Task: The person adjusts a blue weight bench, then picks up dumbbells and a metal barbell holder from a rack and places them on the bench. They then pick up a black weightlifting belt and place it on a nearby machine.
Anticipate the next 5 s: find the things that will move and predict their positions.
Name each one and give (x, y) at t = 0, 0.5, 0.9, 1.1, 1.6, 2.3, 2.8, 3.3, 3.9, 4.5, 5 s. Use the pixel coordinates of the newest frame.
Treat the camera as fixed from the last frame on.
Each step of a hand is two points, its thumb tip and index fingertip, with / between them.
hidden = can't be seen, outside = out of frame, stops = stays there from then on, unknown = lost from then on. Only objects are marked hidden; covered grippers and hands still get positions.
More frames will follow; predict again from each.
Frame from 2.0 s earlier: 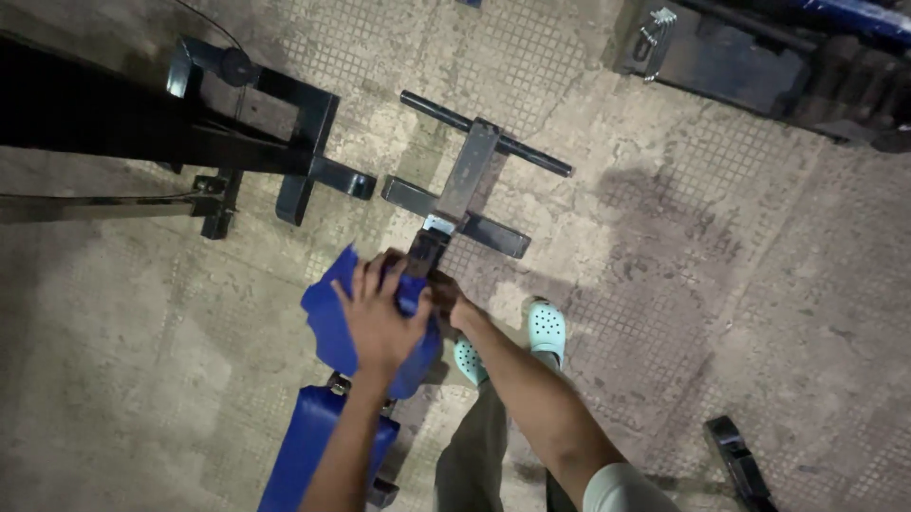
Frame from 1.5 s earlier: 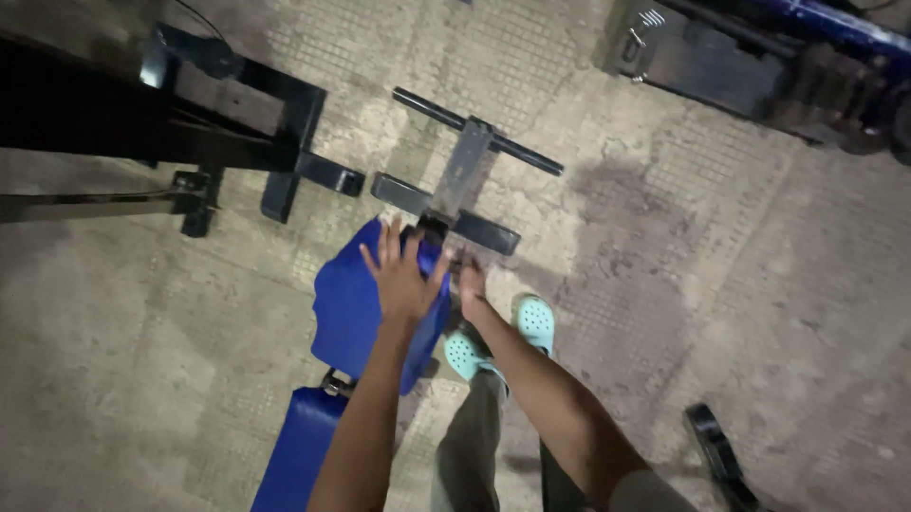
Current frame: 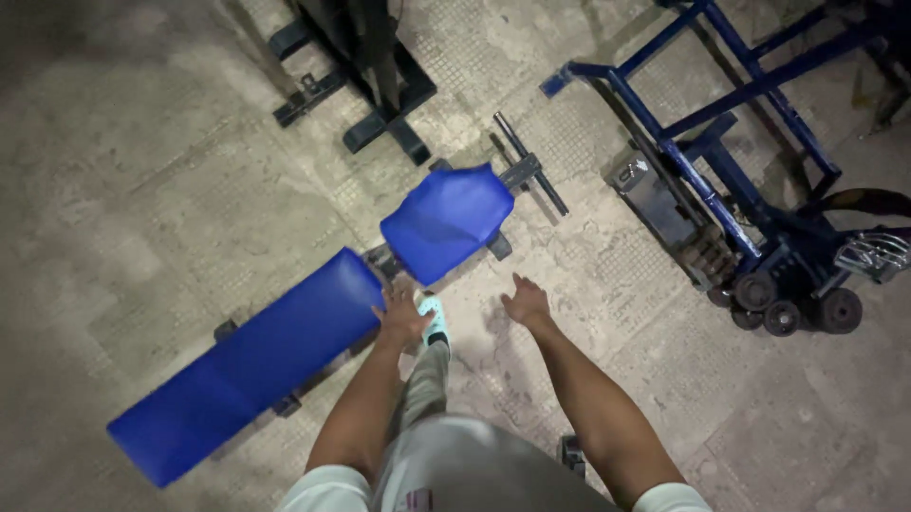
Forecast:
blue padded bench seat: (447, 222) (447, 222) (447, 222) (447, 222) (447, 222) (447, 222) (447, 222) (447, 222) (447, 205) (450, 191) (452, 191)
left hand: (436, 315)/(409, 282) (382, 345)/(349, 306) (327, 377)/(305, 335) (315, 376)/(293, 335) (285, 351)/(270, 305) (415, 264)/(414, 210) (480, 221)/(479, 176) (495, 204)/(497, 167) (509, 181)/(506, 175) (506, 182)/(505, 167) (487, 192)/(497, 168)
right hand: (502, 297)/(517, 273) (503, 320)/(519, 292) (489, 370)/(508, 344) (494, 389)/(518, 365) (457, 375)/(487, 353) (476, 284)/(507, 260) (507, 233)/(530, 212) (498, 210)/(518, 198) (498, 194)/(501, 197) (491, 194)/(501, 191) (470, 209)/(493, 195)

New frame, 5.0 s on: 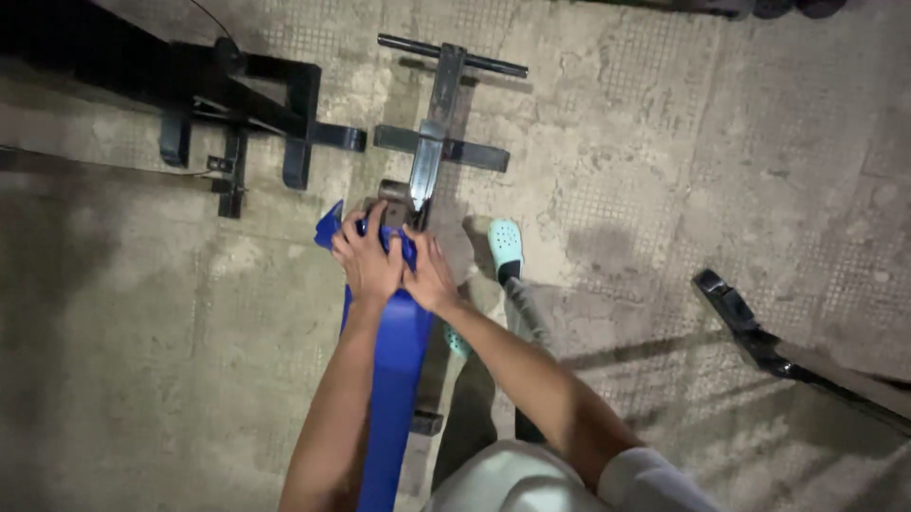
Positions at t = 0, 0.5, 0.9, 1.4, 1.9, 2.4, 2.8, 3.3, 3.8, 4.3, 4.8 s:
blue padded bench seat: (373, 252) (369, 244) (361, 264) (349, 273) (349, 271) (345, 264) (348, 276) (348, 280) (346, 268) (345, 255) (370, 224)
left hand: (396, 238)/(382, 205) (391, 240)/(376, 206) (376, 272)/(357, 247) (362, 263)/(345, 242) (359, 246)/(346, 234) (352, 237)/(330, 220) (356, 241)/(344, 224) (336, 262)/(309, 259) (334, 244)/(310, 254) (340, 217)/(313, 227) (393, 200)/(343, 179)
right hand: (401, 262)/(409, 226) (399, 261)/(406, 227) (395, 296)/(391, 260) (402, 264)/(369, 248) (399, 257)/(371, 232) (370, 236)/(388, 207) (443, 200)/(443, 198) (394, 291)/(389, 268) (395, 293)/(394, 264) (396, 269)/(397, 240) (408, 198)/(416, 176)

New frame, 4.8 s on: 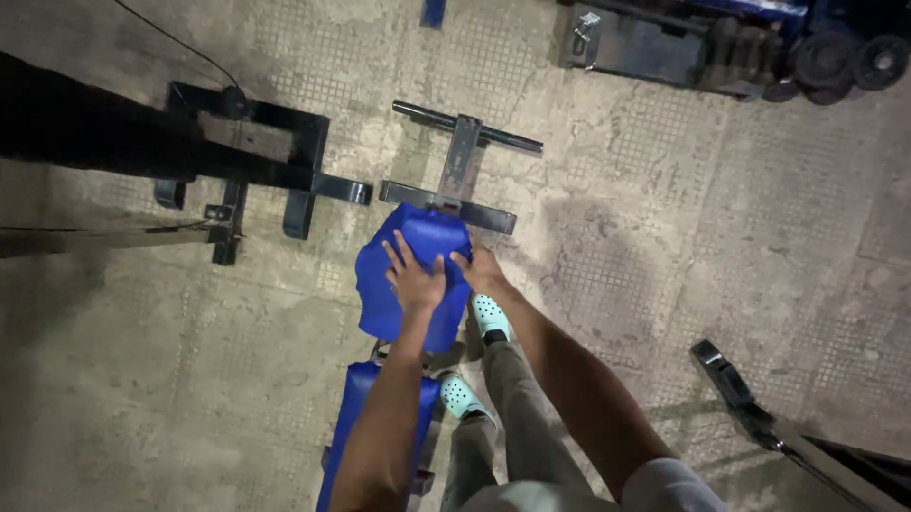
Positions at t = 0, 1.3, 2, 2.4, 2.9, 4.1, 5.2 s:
blue padded bench seat: (413, 277) (423, 238) stops
left hand: (441, 257)/(394, 231) (463, 286)/(431, 233) (484, 432)/(451, 368) (586, 446)/(580, 375) (749, 359)/(762, 282) outside (819, 26)/outside
right hand: (452, 254)/(462, 233) (486, 269)/(501, 221) (572, 438)/(605, 386) (675, 473)/(730, 438) (797, 398)/(862, 371) outside (855, 16)/outside

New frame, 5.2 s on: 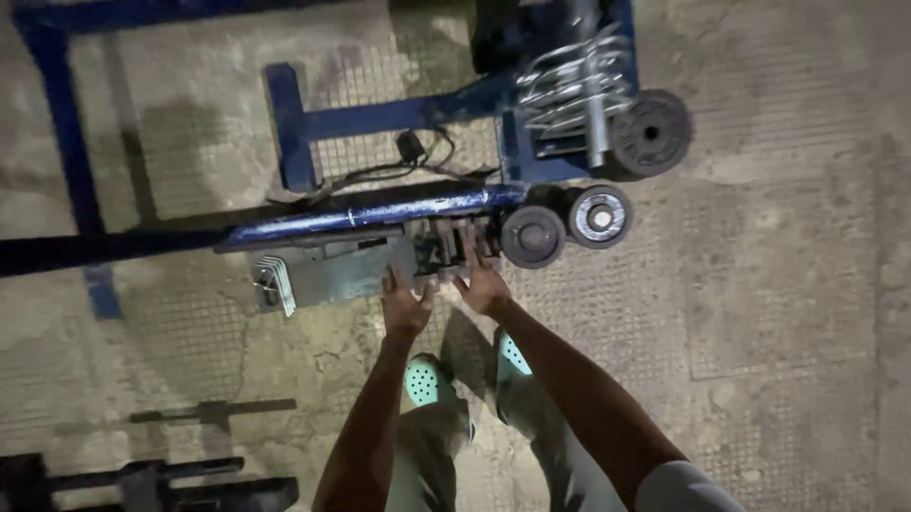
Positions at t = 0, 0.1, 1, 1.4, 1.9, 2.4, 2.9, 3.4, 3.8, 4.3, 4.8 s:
large hex dumbbell: (424, 249) (424, 249) (416, 278) (414, 344) (397, 481) outside outside outside outside outside outside
medium hex dumbbell: (448, 246) (448, 246) (446, 268) (472, 323) (489, 420) outside outside outside outside outside outside
left hand: (433, 283)/(393, 260) (435, 275)/(396, 255) (436, 288)/(416, 279) (426, 340)/(413, 329) (407, 474)/(391, 461) outside outside outside outside outside outside
right hand: (451, 279)/(471, 230) (444, 273)/(459, 230) (455, 287)/(463, 290) (460, 328)/(475, 328) (480, 414)/(496, 398) outside outside outside outside outside outside

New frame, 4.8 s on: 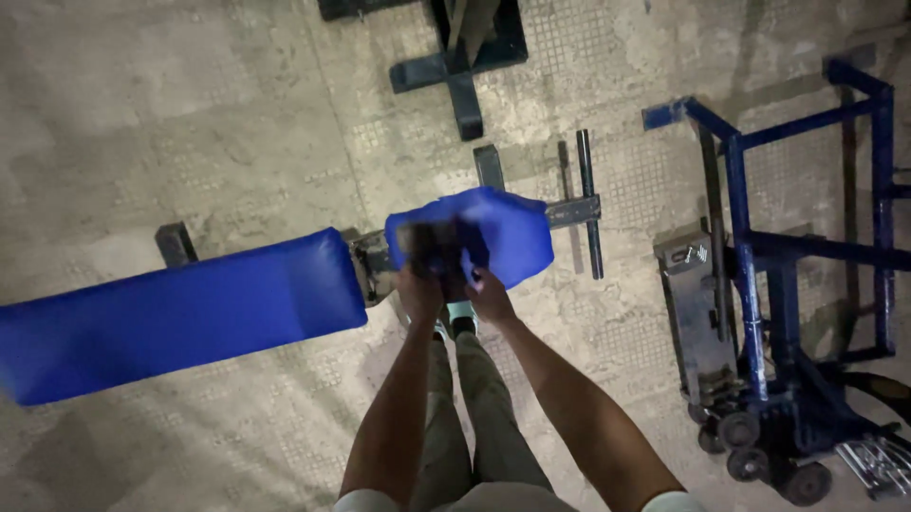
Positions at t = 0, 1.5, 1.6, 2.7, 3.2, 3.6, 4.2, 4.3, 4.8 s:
large hex dumbbell: (417, 263) hidden hidden hidden hidden hidden hidden hidden (398, 191)
small hex dumbbell: (754, 419) (754, 419) (754, 419) (754, 419) (680, 367) (677, 368) (702, 401) (704, 408) (681, 424)
small hex dumbbell: (757, 432) (757, 432) (757, 432) (757, 432) (669, 377) (695, 391) (666, 406) (672, 418) (717, 437)
left hand: (427, 267)/(417, 257) (721, 482)/(710, 449) (721, 480)/(714, 450) (680, 387)/(676, 376) (657, 361)/(658, 352) (666, 368)/(659, 360) (686, 399)/(683, 390) (699, 407)/(695, 397) (693, 427)/(679, 412)
right hand: (466, 284)/(475, 266) (685, 467)/(683, 470) (684, 469)/(684, 471) (680, 402)/(677, 399) (647, 361)/(655, 364) (668, 371)/(675, 375) (654, 396)/(657, 402) (663, 407)/(670, 412) (718, 435)/(735, 426)

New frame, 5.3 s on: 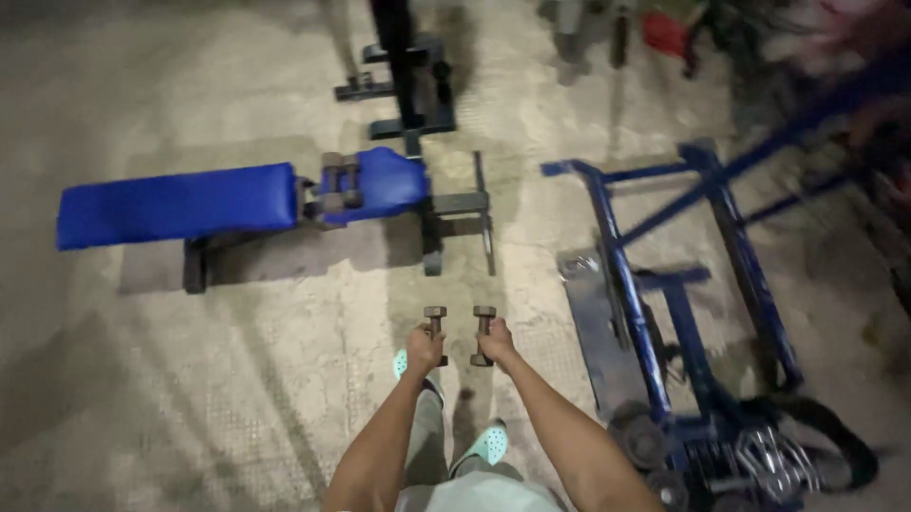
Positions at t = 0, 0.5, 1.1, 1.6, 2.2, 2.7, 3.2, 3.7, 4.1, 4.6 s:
small hex dumbbell: (436, 336) (371, 289) (332, 204) (319, 197) (320, 191) (340, 182) (340, 182) hidden hidden hidden
small hex dumbbell: (484, 336) (416, 287) (366, 206) (348, 200) (348, 202) (362, 189) (362, 189) hidden hidden hidden
left hand: (443, 333)/(434, 329) (374, 282)/(365, 282) (328, 189)/(324, 196) (315, 176)/(313, 181) (311, 169)/(310, 170) (314, 173)/(305, 166) (380, 207)/(379, 202) (433, 268)/(442, 254) (493, 339)/(503, 323) (591, 392)/(595, 375)
right hand: (477, 332)/(489, 323) (406, 283)/(418, 276) (353, 198)/(363, 192) (336, 192)/(349, 186) (338, 193)/(347, 185) (341, 184)/(353, 176) (390, 234)/(411, 237) (455, 351)/(475, 355) (501, 404)/(515, 427) (597, 436)/(622, 460)

